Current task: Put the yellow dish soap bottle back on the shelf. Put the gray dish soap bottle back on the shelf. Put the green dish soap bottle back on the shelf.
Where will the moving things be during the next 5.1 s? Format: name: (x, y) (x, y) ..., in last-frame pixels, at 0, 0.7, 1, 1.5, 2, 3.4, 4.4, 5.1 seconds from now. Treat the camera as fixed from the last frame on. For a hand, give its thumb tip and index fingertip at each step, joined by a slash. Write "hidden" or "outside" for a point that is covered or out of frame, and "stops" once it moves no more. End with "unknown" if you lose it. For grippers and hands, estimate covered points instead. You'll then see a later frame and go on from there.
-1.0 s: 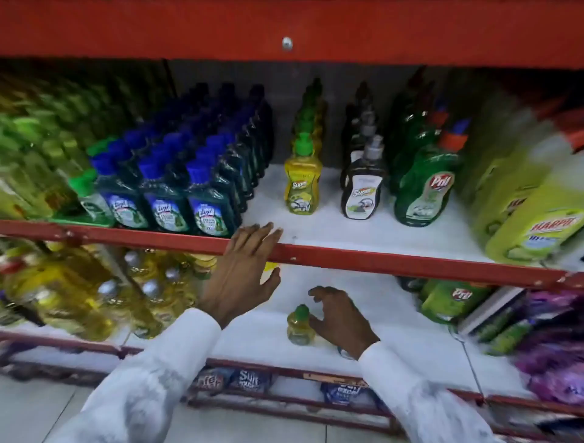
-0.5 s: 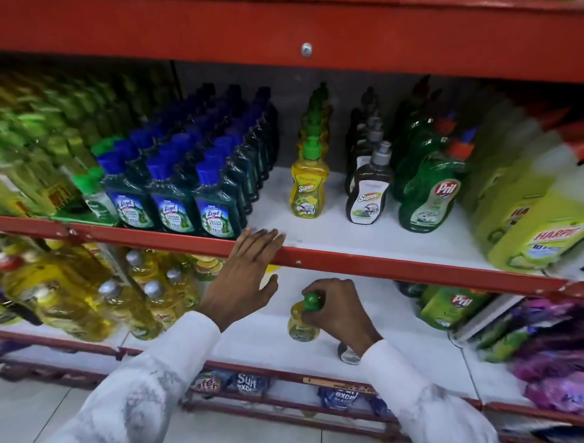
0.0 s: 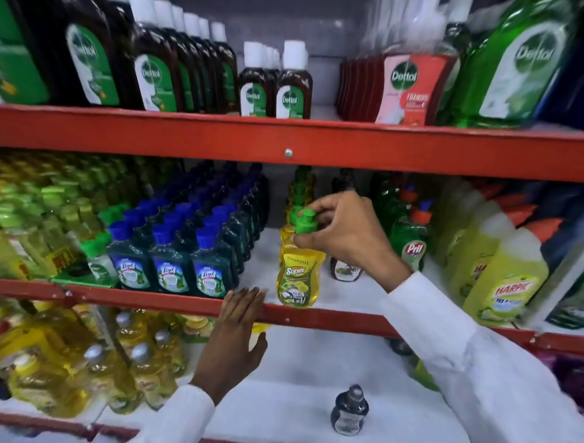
yellow dish soap bottle with green cap: (299, 265) (286, 261) stops
dark gray dish soap bottle with gray cap: (349, 411) (349, 411) (349, 411) (355, 414) (389, 318) (353, 268) stops
green Pril dish soap bottle: hidden outside outside outside outside outside outside (419, 270)
left hand: (264, 335)/(264, 294) (282, 343)/(279, 300) (313, 351)/(314, 304) (313, 357)/(314, 305) (313, 359)/(314, 306) (407, 357)/(402, 317) (400, 358)/(403, 316) (388, 342)/(386, 309)
right hand: (292, 240)/(302, 220) (304, 257)/(314, 230) (376, 352)/(368, 335) (359, 403)/(350, 386) (384, 294)/(389, 270) (581, 310)/outside (561, 284)/outside (394, 273)/(437, 262)

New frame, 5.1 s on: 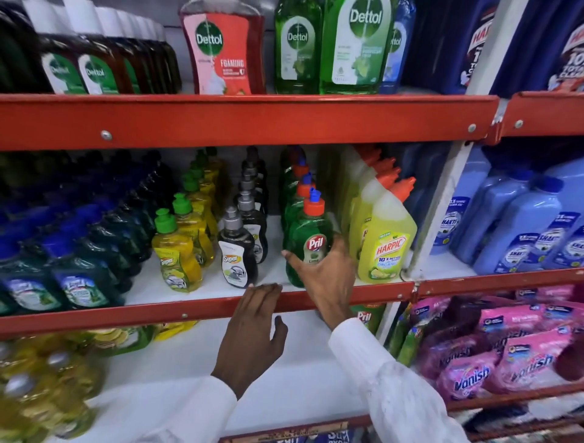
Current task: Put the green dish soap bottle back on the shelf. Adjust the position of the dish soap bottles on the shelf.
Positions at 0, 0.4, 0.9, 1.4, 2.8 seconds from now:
left hand: (280, 318)/(280, 286) (304, 274)/(295, 253) (300, 274)/(291, 254) (225, 269)/(217, 250) (152, 276)/(145, 258)
right hand: (281, 250)/(326, 232) (323, 268)/(326, 247) (321, 270)/(326, 250) (265, 276)/(266, 257) (206, 277)/(206, 259)

